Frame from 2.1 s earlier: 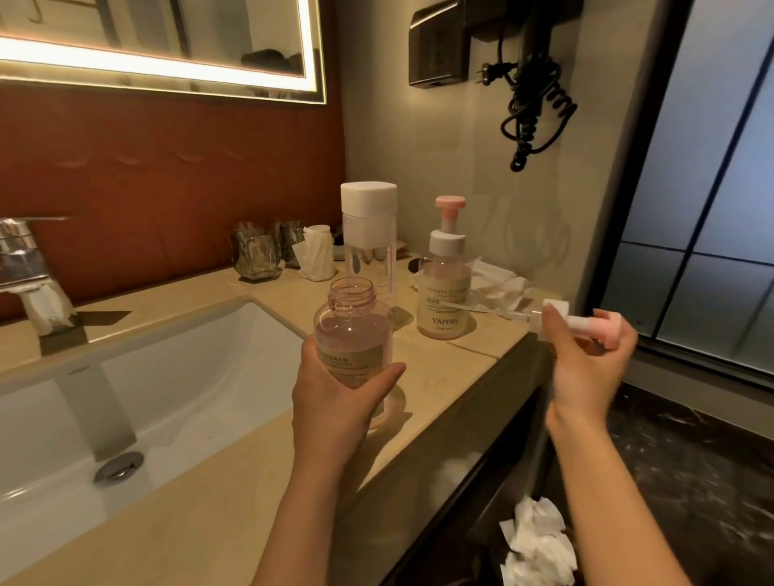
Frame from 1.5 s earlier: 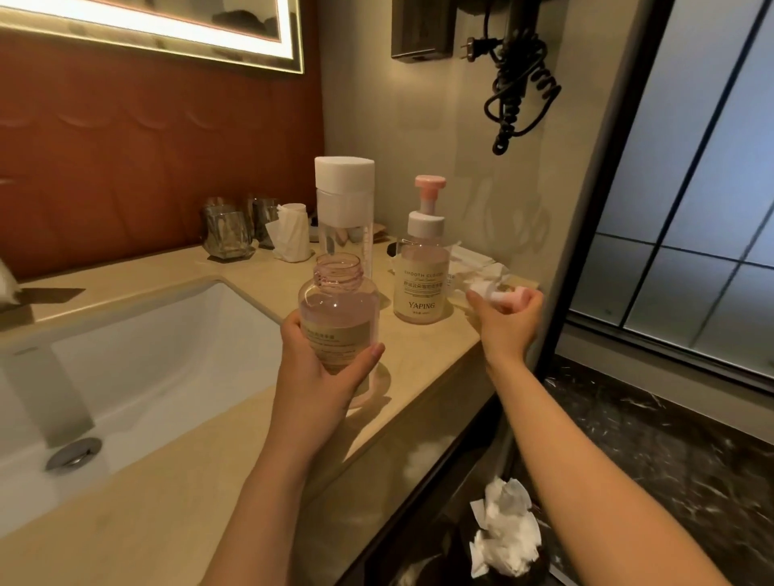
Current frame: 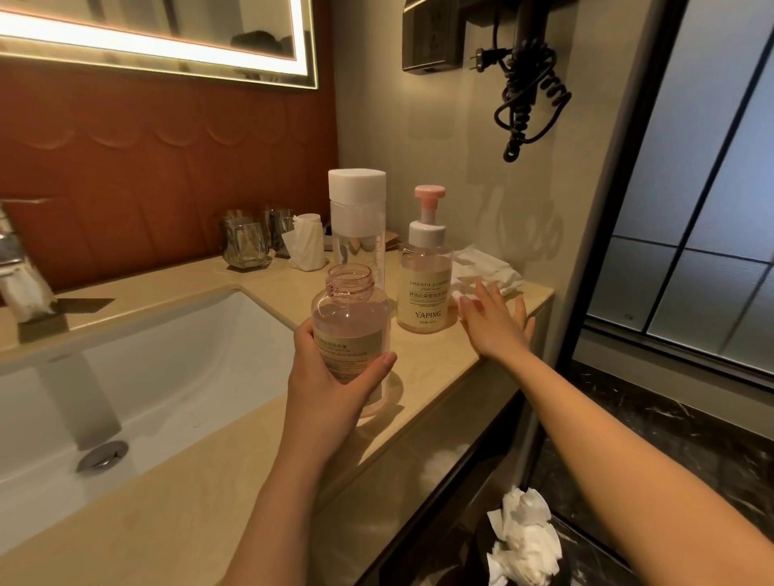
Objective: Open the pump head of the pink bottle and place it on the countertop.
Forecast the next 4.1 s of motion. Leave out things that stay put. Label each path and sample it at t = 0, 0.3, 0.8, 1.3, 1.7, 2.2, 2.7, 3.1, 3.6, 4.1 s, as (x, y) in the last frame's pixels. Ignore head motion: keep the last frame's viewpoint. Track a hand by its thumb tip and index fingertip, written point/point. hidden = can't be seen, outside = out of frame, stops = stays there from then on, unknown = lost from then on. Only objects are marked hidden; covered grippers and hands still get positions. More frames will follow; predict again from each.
pink and white pump head: (427, 231) (427, 231) (427, 231) (427, 239) (441, 262) (439, 262) (398, 274) (344, 284) (337, 280) (346, 278)
translucent pink soap bottle: (352, 336) (352, 333) (352, 332) (344, 329) (345, 331) (349, 308) stops
translucent pink soap bottle: (424, 289) (424, 289) (424, 289) (425, 305) (436, 340) (432, 338) (392, 355) (347, 356) stops
left hand: (397, 357)/(334, 308) (395, 358)/(333, 307) (397, 359)/(333, 305) (390, 357)/(296, 291) (401, 353)/(314, 279) (365, 356)/(322, 309) (404, 357)/(346, 284) (412, 367)/(334, 294) stops
right hand: (464, 294)/(475, 280) (474, 286)/(479, 280) (427, 257)/(459, 225) (397, 281)/(423, 243) (400, 305)/(434, 254) (406, 276)/(430, 249) (367, 288)/(403, 269) (305, 293)/(372, 280) (316, 282)/(345, 269) (322, 285)/(349, 228)

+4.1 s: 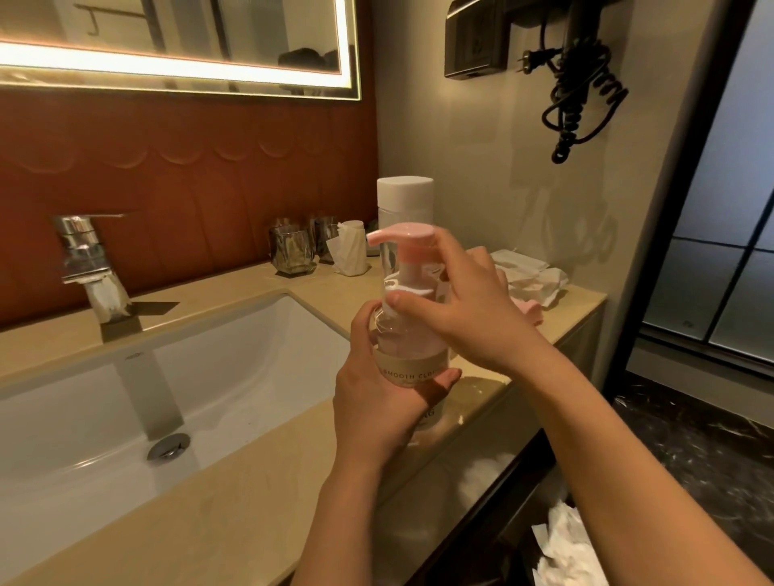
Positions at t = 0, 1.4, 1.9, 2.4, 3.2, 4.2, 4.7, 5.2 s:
pink and white pump head: (411, 284) (401, 280) (400, 280) (411, 233) (525, 178) (518, 298) (543, 314) (472, 302)
right hand: (378, 291)/(402, 234) (374, 305)/(423, 220) (349, 303)/(426, 199) (374, 250)/(437, 150) (512, 156)/(552, 135) (529, 294)/(524, 276) (537, 316)/(573, 303) (460, 319)/(461, 290)

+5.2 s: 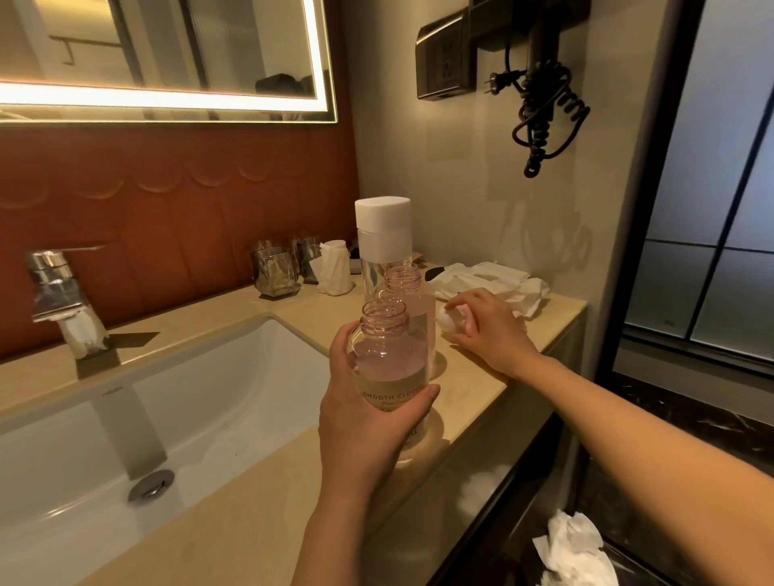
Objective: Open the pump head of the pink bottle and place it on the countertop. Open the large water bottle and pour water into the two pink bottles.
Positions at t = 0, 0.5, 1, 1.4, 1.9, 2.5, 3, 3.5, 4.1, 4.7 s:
pink and white pump head: (486, 320) (486, 320) (489, 311) (484, 309) (464, 303) stops
large clear water bottle: (382, 265) (382, 265) (382, 265) (382, 265) (382, 265) (382, 265) (383, 266) (374, 255) (244, 229) (218, 421)
white bottle cap: (383, 214) (383, 214) (383, 214) (383, 214) (383, 214) (383, 214) (378, 213) (368, 190) (231, 89) (147, 263)
left hand: (446, 390)/(368, 322) (445, 388)/(366, 319) (445, 391)/(369, 322) (445, 391)/(369, 324) (445, 388)/(369, 321) (443, 390)/(368, 322) (434, 377)/(353, 321) (391, 346)/(345, 321) (340, 276)/(202, 210) (307, 365)/(183, 332)
right hand: (445, 335)/(445, 306) (437, 336)/(421, 313) (495, 305)/(497, 291) (488, 326)/(490, 310) (467, 321)/(470, 314) (459, 261)/(461, 246) (356, 236)/(386, 189) (350, 222)/(371, 167) (207, 149)/(221, 58) (38, 284)/(182, 261)

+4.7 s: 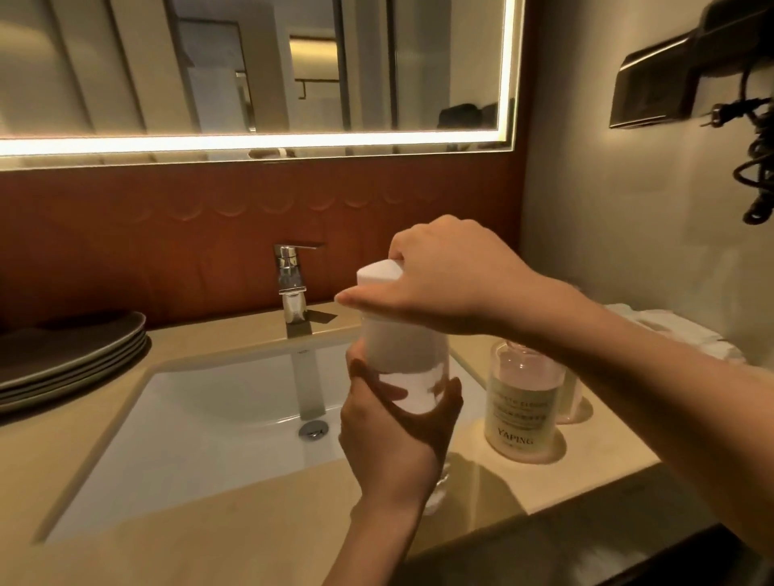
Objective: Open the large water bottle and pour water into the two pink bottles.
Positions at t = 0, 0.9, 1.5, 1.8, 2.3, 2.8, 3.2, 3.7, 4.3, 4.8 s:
translucent pink soap bottle: (524, 399) (524, 399) (524, 399) (524, 399) (524, 399) (524, 399) (524, 399) (524, 399) (512, 387) (512, 387)
large clear water bottle: (406, 399) (407, 424) (405, 423) (403, 426) (407, 420) (419, 409) (447, 396) (450, 371) (424, 369) (416, 368)
white bottle cap: (389, 285) (406, 306) (431, 318) (434, 324) (439, 265) (644, 323) (644, 410) (655, 403) stops
left hand: (464, 376)/(384, 329) (459, 421)/(405, 345) (458, 425)/(401, 353) (454, 428)/(399, 355) (462, 429)/(408, 354) (466, 418)/(406, 334) (484, 409)/(434, 328) (476, 389)/(433, 313) (442, 392)/(423, 309) (431, 395)/(429, 310)
right hand: (331, 287)/(393, 279) (373, 324)/(374, 289) (365, 314)/(400, 306) (372, 293)/(359, 258) (439, 290)/(385, 237) (642, 337)/(603, 273) (619, 414)/(613, 362) (598, 383)/(609, 348) (466, 410)/(552, 334) (472, 416)/(546, 341)

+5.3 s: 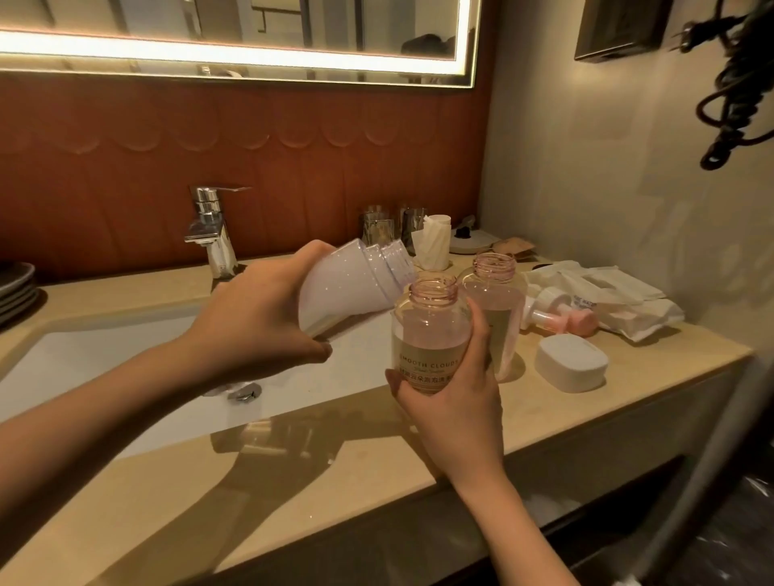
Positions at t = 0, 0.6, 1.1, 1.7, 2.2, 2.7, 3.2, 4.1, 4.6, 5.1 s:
large clear water bottle: (308, 315) (304, 295) (299, 287) stops
left hand: (343, 350)/(346, 253) (336, 330)/(351, 242) (328, 326)/(350, 234) (322, 322)/(348, 228) stops

